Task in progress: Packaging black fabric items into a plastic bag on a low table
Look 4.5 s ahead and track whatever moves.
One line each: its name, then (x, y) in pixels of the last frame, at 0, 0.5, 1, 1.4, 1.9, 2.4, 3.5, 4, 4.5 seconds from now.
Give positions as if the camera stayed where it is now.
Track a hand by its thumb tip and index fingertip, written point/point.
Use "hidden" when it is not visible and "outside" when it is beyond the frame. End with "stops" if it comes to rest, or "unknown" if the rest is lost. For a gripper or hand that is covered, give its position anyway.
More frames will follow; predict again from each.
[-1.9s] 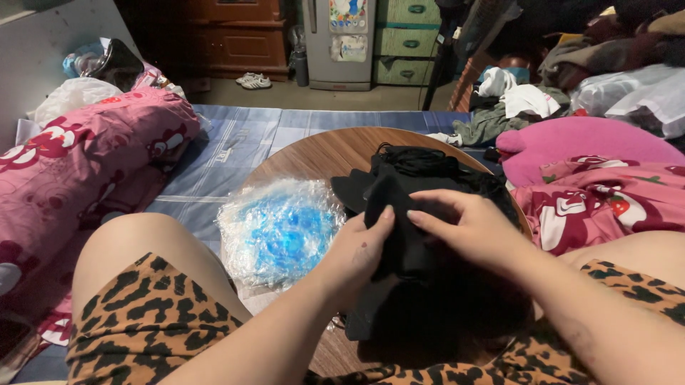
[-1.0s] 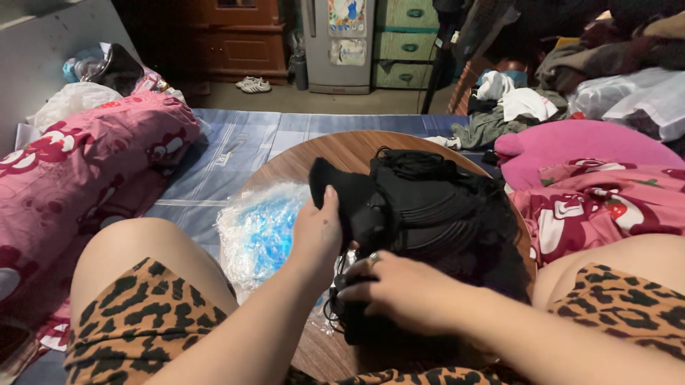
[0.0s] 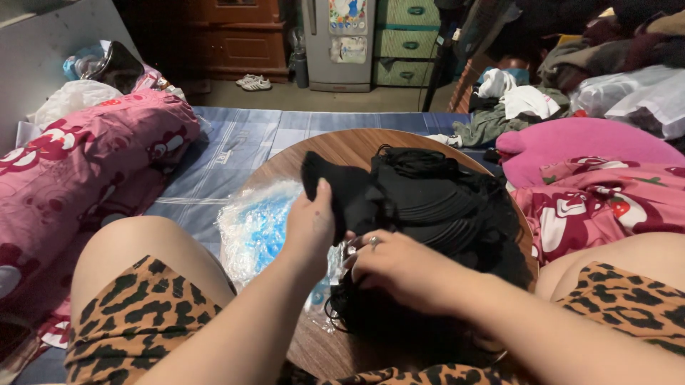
stack of black fabric pieces: (340, 196) (353, 198) (392, 230) (405, 226) (402, 225) (404, 238) (368, 209) (400, 236) (402, 241)
black fabric piece: (380, 294) (392, 230) (405, 222) hidden hidden hidden hidden hidden hidden
left hand: (321, 182)/(336, 195) (356, 188)/(360, 202) (361, 163)/(397, 208) (400, 189)/(407, 212) (397, 199)/(404, 219) (410, 219)/(413, 247) (347, 187)/(361, 212) (395, 209)/(392, 236) (397, 218)/(392, 240)
right hand: (366, 284)/(359, 280) (399, 194)/(392, 178) (410, 186)/(406, 176) (414, 189)/(408, 179) (406, 194)/(401, 181) (404, 203)/(391, 195) (439, 191)/(438, 187) (450, 201)/(461, 188) (436, 202)/(449, 184)

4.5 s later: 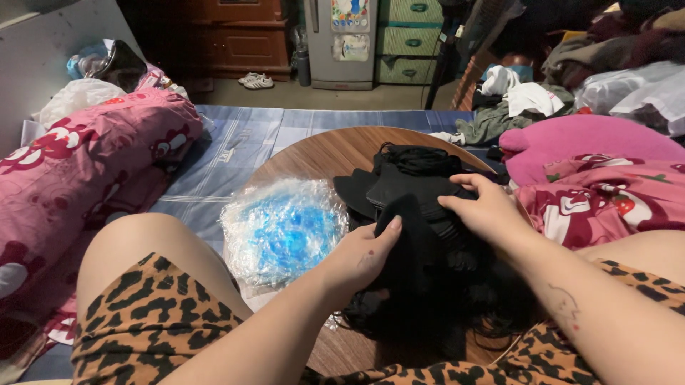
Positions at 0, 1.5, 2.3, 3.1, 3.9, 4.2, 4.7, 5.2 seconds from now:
stack of black fabric pieces: (407, 241) (366, 213) (391, 233) (393, 225) (406, 226) (406, 228) (408, 229) (412, 236)
black fabric piece: (423, 190) (398, 204) (413, 216) (404, 218) hidden hidden hidden hidden
left hand: (401, 217)/(396, 240) (351, 176)/(373, 202) (383, 191)/(395, 223) (347, 175)/(393, 207) (403, 221)/(400, 232) (407, 230)/(401, 234) (404, 238)/(398, 235) (409, 213)/(408, 248)
right hand: (440, 202)/(454, 184) (415, 186)/(417, 188) (431, 190)/(433, 189) (413, 198)/(417, 187) (415, 197)/(410, 183) (420, 200)/(413, 186) (420, 195)/(411, 170) (415, 197)/(404, 180)

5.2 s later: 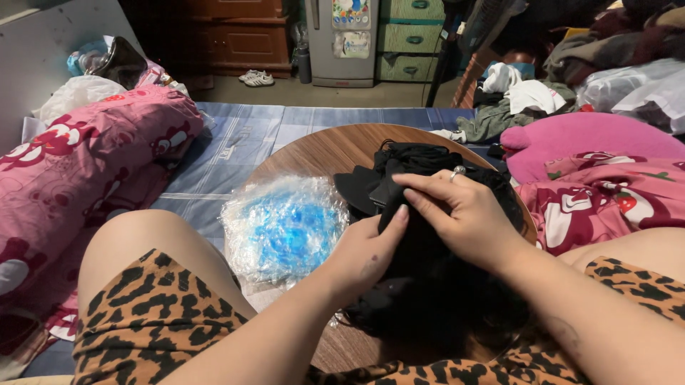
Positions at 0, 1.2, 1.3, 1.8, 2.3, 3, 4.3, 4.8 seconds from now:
stack of black fabric pieces: (410, 235) (372, 209) (372, 209) (375, 208) (375, 208) (378, 208) (381, 211) (368, 218)
black fabric piece: hidden (429, 193) (429, 193) (429, 193) (429, 193) (428, 190) (438, 178) (374, 183)
left hand: (407, 212)/(406, 247) (343, 187)/(358, 215) (342, 187)/(359, 216) (345, 185)/(363, 218) (347, 186)/(366, 219) (352, 185)/(369, 215) (355, 187)/(374, 218) (342, 186)/(363, 210)
right hand: (413, 196)/(402, 179) (442, 200)/(458, 184) (443, 199)/(462, 182) (439, 203)/(461, 191) (437, 202)/(461, 191) (434, 193)/(445, 195) (488, 161)/(481, 168) (420, 188)/(421, 194)

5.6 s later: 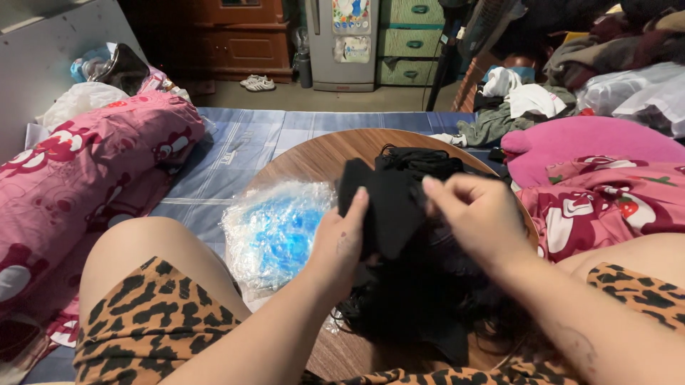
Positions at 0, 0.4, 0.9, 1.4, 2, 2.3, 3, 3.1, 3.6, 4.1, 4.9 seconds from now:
stack of black fabric pieces: (369, 212) (394, 233) (390, 225) (398, 217) (404, 218) (409, 219) (414, 237) (414, 236) (380, 204) (359, 206) (371, 209)
black fabric piece: (392, 209) (412, 222) (409, 198) (406, 208) hidden hidden hidden hidden hidden hidden hidden
left hand: (366, 189)/(373, 217) (374, 189)/(398, 226) (358, 179)/(396, 209) (352, 173)/(390, 202) (399, 192)/(403, 215) (404, 198)/(410, 227) (422, 222)/(417, 255) (418, 220)/(415, 258) (358, 180)/(372, 211) (330, 186)/(351, 213) (347, 189)/(361, 221)
right hand: (420, 187)/(427, 208) (424, 205)/(428, 196) (433, 178)/(437, 182) (427, 191)/(431, 189) (423, 200)/(426, 196) (425, 185)/(428, 173) (420, 205)/(406, 188) (418, 207)/(405, 190) (437, 204)/(435, 188) (444, 202)/(451, 191) (436, 209)/(459, 189)

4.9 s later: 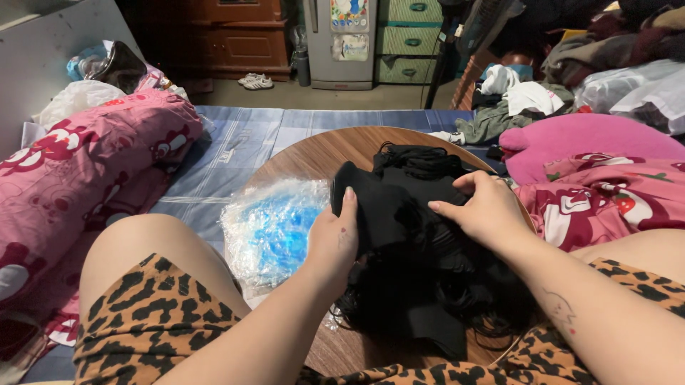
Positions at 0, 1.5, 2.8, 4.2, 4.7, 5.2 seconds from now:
stack of black fabric pieces: (370, 209) (381, 214) (358, 205) (397, 234) (403, 234) (412, 225)
black fabric piece: (426, 195) (426, 190) (385, 205) (415, 223) (420, 221) hidden
left hand: (347, 188)/(361, 220) (362, 195)/(373, 227) (348, 193)/(364, 218) (364, 192)/(407, 228) (375, 187)/(410, 229) (416, 210)/(417, 235)
right hand: (436, 208)/(459, 188) (431, 210)/(444, 202) (385, 243)/(395, 271) (419, 193)/(420, 183) (424, 195)/(424, 185) (418, 201)/(425, 177)

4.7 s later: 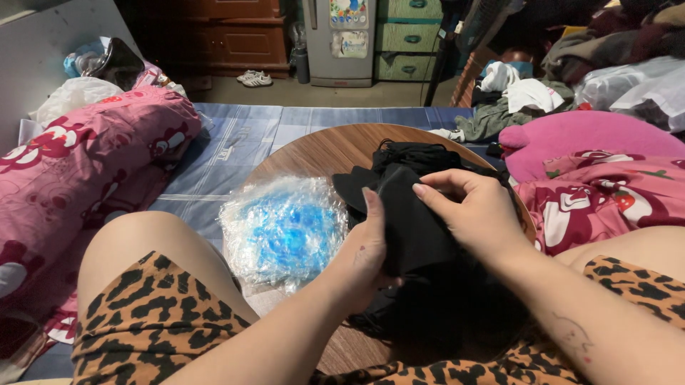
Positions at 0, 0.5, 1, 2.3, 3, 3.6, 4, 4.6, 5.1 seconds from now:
stack of black fabric pieces: (400, 233) (410, 224) (410, 231) (380, 207) (383, 215) (385, 216) (387, 215) (396, 223) (371, 211)
black fabric piece: hidden hidden hidden hidden (425, 191) (425, 191) (427, 188) (423, 172) (407, 182)
left hand: (373, 186)/(407, 228) (413, 209)/(414, 234) (427, 231)/(416, 252) (362, 188)/(368, 216) (366, 200)/(376, 232) (368, 197)/(377, 231) (373, 198)/(380, 231) (383, 202)/(390, 228) (361, 188)/(381, 216)
right hand: (421, 194)/(422, 184) (416, 200)/(422, 176) (404, 196)/(395, 176) (434, 188)/(438, 201) (434, 212)/(456, 192) (433, 214)/(457, 200) (429, 211)/(450, 211) (463, 159)/(469, 168) (422, 196)/(423, 177)

